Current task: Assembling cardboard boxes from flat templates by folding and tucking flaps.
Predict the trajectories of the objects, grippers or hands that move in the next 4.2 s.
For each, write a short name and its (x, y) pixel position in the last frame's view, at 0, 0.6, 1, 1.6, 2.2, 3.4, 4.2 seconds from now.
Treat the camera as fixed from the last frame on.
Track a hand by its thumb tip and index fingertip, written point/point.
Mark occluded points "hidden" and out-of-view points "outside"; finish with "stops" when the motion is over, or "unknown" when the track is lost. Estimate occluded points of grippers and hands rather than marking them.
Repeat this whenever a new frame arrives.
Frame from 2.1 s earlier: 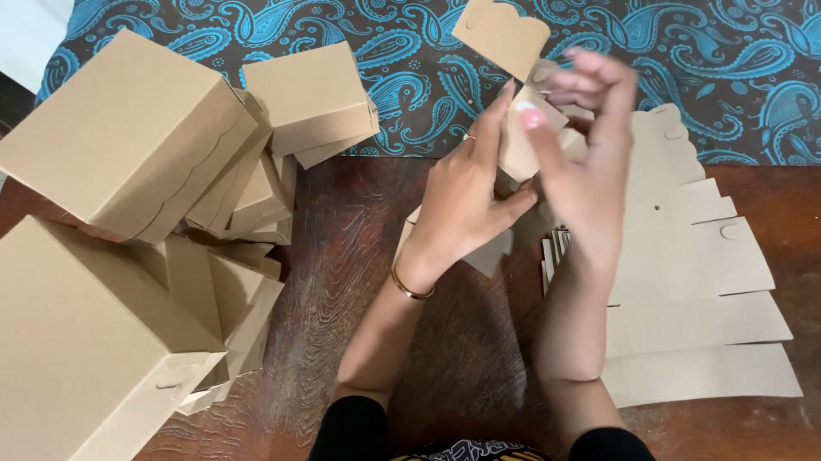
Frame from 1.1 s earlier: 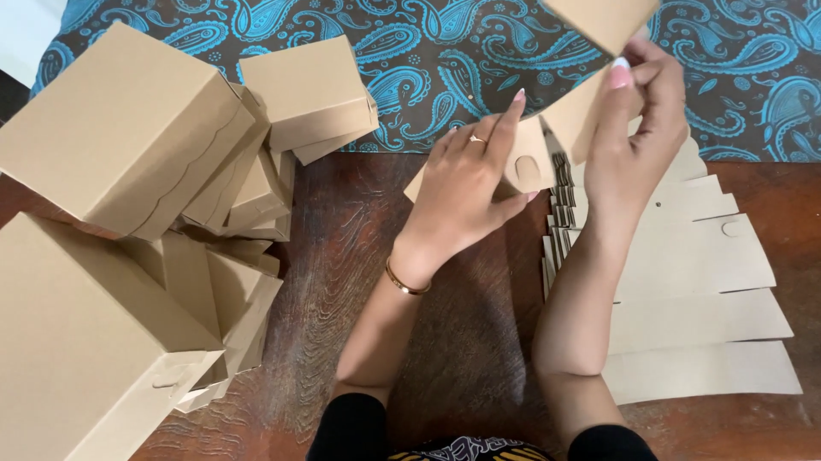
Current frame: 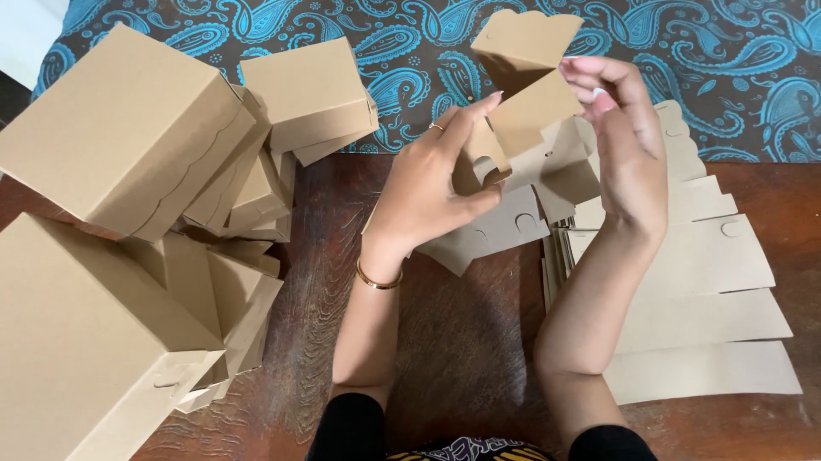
brown cardboard box template with scalloped lid: (526, 151) (535, 151) (532, 144) (521, 142) (514, 133) (494, 133) (472, 128)
left hand: (490, 189)/(499, 99) (490, 181)/(490, 115) (479, 164)/(506, 119) (474, 135)/(469, 115) (488, 129)/(456, 130) (477, 119)/(448, 145) (456, 112)/(432, 132)
right hand: (595, 95)/(576, 68) (593, 88)/(596, 86) (625, 71)/(622, 70) (553, 100)/(567, 69) (537, 112)/(559, 82) (526, 95)/(561, 64) (470, 121)/(502, 69)

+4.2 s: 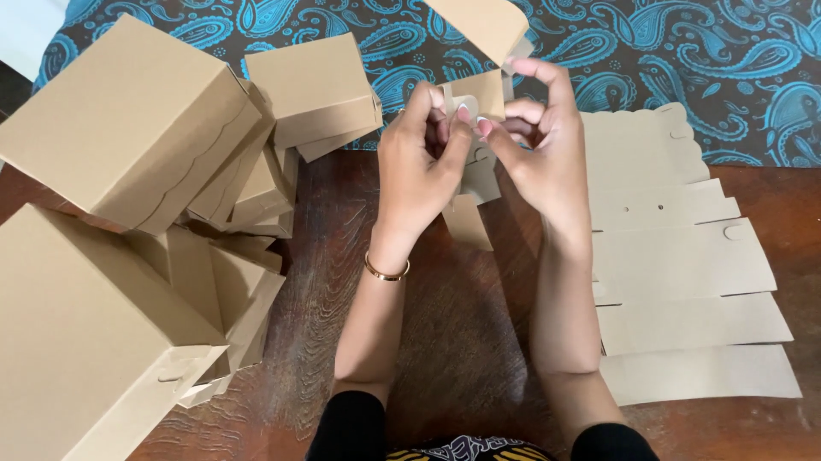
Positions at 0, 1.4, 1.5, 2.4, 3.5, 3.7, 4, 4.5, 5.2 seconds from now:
brown cardboard box template with scalloped lid: (480, 128) (499, 120) (499, 120) (491, 118) (528, 201) (513, 206) (511, 155) (467, 126) (478, 128)
left hand: (465, 111)/(440, 132) (475, 109)/(455, 135) (474, 108)/(461, 136) (502, 120)/(453, 95) (518, 176)/(522, 170) (485, 178)/(481, 183) (463, 148)/(452, 157) (421, 124)/(423, 122) (437, 125)/(438, 124)
right hand: (477, 121)/(511, 69) (494, 151)/(498, 79) (494, 150)/(499, 78) (501, 146)/(505, 69) (541, 107)/(545, 73) (565, 112)/(566, 93) (393, 263)/(399, 203) (347, 338)/(345, 294) (328, 377)/(354, 338)

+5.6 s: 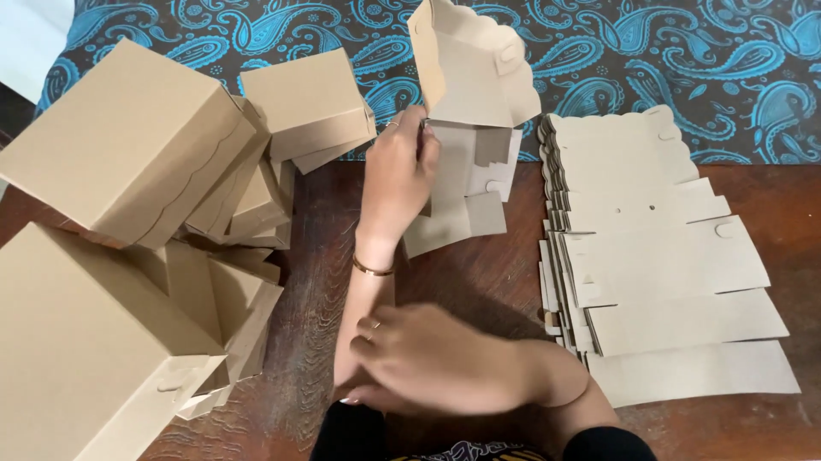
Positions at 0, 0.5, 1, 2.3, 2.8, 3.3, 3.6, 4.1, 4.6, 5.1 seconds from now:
brown cardboard box template with scalloped lid: (464, 134) (448, 124) (464, 130) (478, 137) (456, 133) (445, 135) (444, 133) (440, 125) (436, 124) (430, 121)
left hand: (420, 132)/(423, 128) (379, 110)/(379, 130) (378, 109)/(377, 101) (447, 134)/(454, 88) (475, 141)/(461, 89) (467, 145)/(452, 91) (467, 145)/(448, 89) (459, 145)/(449, 95) (455, 141)/(447, 87) (461, 139)/(457, 88)
right hand: (343, 388)/(367, 348) (580, 109)/(587, 80) (581, 101)/(595, 132) (556, 120)/(561, 141) (492, 137)/(501, 130) (486, 143)/(489, 139) (478, 142)/(484, 141) (470, 141)/(476, 145) (483, 134)/(484, 141) (497, 124)/(495, 132)

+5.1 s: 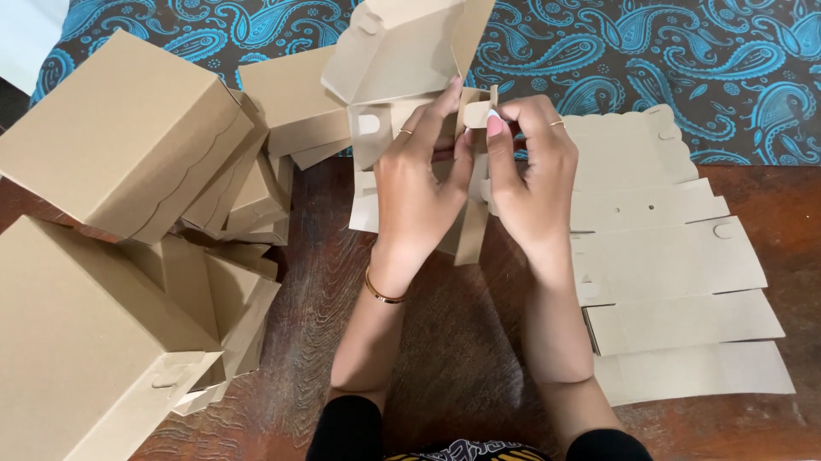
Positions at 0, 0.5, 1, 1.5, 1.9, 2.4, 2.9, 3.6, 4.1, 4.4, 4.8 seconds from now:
brown cardboard box template with scalloped lid: (430, 115) (426, 114) (429, 115) (434, 111) (428, 110) (426, 113) (436, 105) (455, 105) (543, 101) (511, 89) (460, 106)
left hand: (461, 134)/(457, 82) (457, 125)/(453, 70) (463, 131)/(457, 74) (469, 132)/(462, 76) (472, 135)/(472, 75) (482, 137)/(486, 80) (502, 138)/(479, 72) (542, 171)/(533, 93) (458, 109)/(391, 64) (435, 109)/(428, 75) (411, 105)/(414, 81)
right hand: (497, 118)/(495, 127) (497, 113)/(496, 113) (495, 112)/(496, 117) (489, 114)/(493, 113) (510, 99)/(524, 63) (504, 98)/(496, 82) (513, 92)/(510, 89) (548, 88)/(550, 82) (677, 92)/(668, 83) (620, 71)/(611, 48) (520, 127)/(522, 143)

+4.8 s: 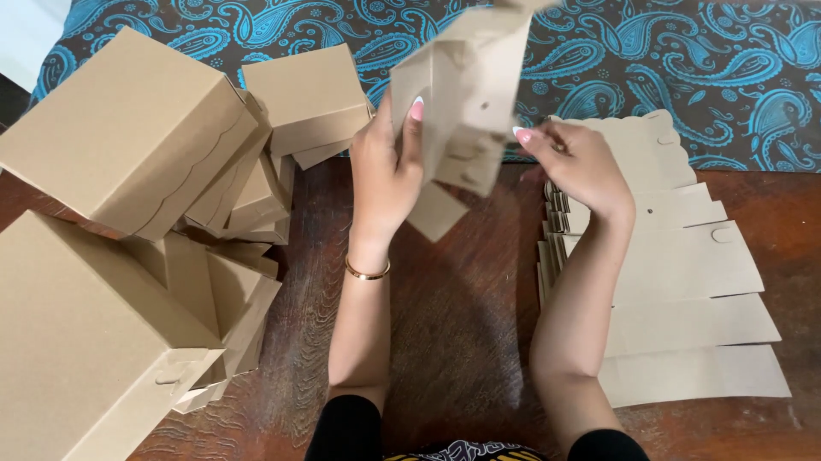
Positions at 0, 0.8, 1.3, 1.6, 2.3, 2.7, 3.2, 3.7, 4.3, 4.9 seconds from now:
brown cardboard box template with scalloped lid: (462, 109) (489, 136) (482, 162) (463, 167) (451, 154) (443, 175) (472, 167) (478, 162) (472, 168) (462, 168)
left hand: (413, 108)/(417, 84) (422, 105)/(426, 79) (473, 123)/(454, 66) (427, 109)/(427, 110) (440, 113)/(423, 90) (468, 136)/(498, 100) (496, 143)/(510, 98) (503, 151)/(510, 106) (488, 143)/(495, 102) (490, 146)/(496, 104)
right hand: (520, 130)/(523, 147) (543, 96)/(540, 100) (502, 112)/(485, 104) (492, 122)/(472, 122) (507, 117)/(510, 133) (532, 108)/(537, 144) (550, 107)/(554, 144) (549, 104)/(556, 147) (528, 111)/(544, 102) (525, 119)/(552, 77)

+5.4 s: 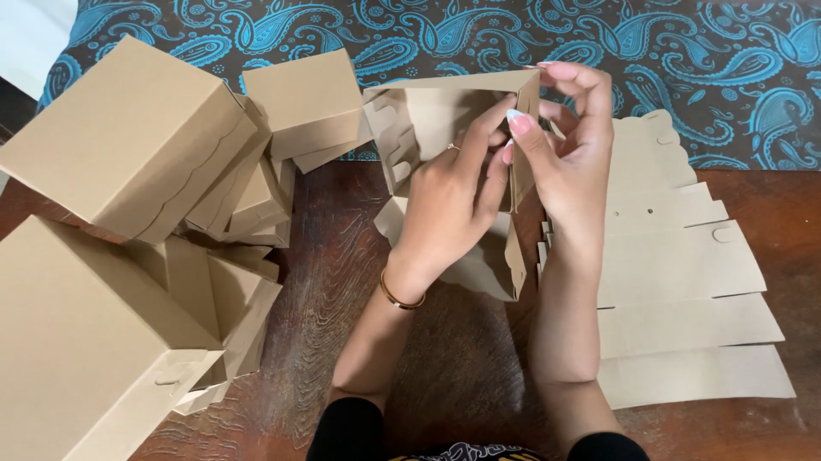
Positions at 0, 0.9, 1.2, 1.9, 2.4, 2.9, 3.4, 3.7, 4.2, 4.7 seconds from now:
brown cardboard box template with scalloped lid: (455, 160) (532, 148) (530, 154) (477, 149) (489, 135) (512, 152) (509, 160) (501, 173) (508, 153) (500, 153)
left hand: (500, 154)/(506, 104) (427, 116)/(406, 75) (462, 147)/(415, 63) (457, 133)/(397, 54) (499, 157)/(458, 68) (500, 195)/(525, 148) (504, 211)/(533, 179) (507, 206)/(526, 173) (507, 135)/(501, 113) (490, 132)/(492, 120)
right hand: (514, 113)/(549, 76) (666, 87)/(671, 57) (678, 86)/(654, 60) (633, 82)/(626, 72) (569, 130)/(544, 90) (622, 90)/(607, 130) (626, 92)/(611, 130) (615, 94)/(600, 130) (534, 112)/(520, 108) (527, 112)/(526, 103)

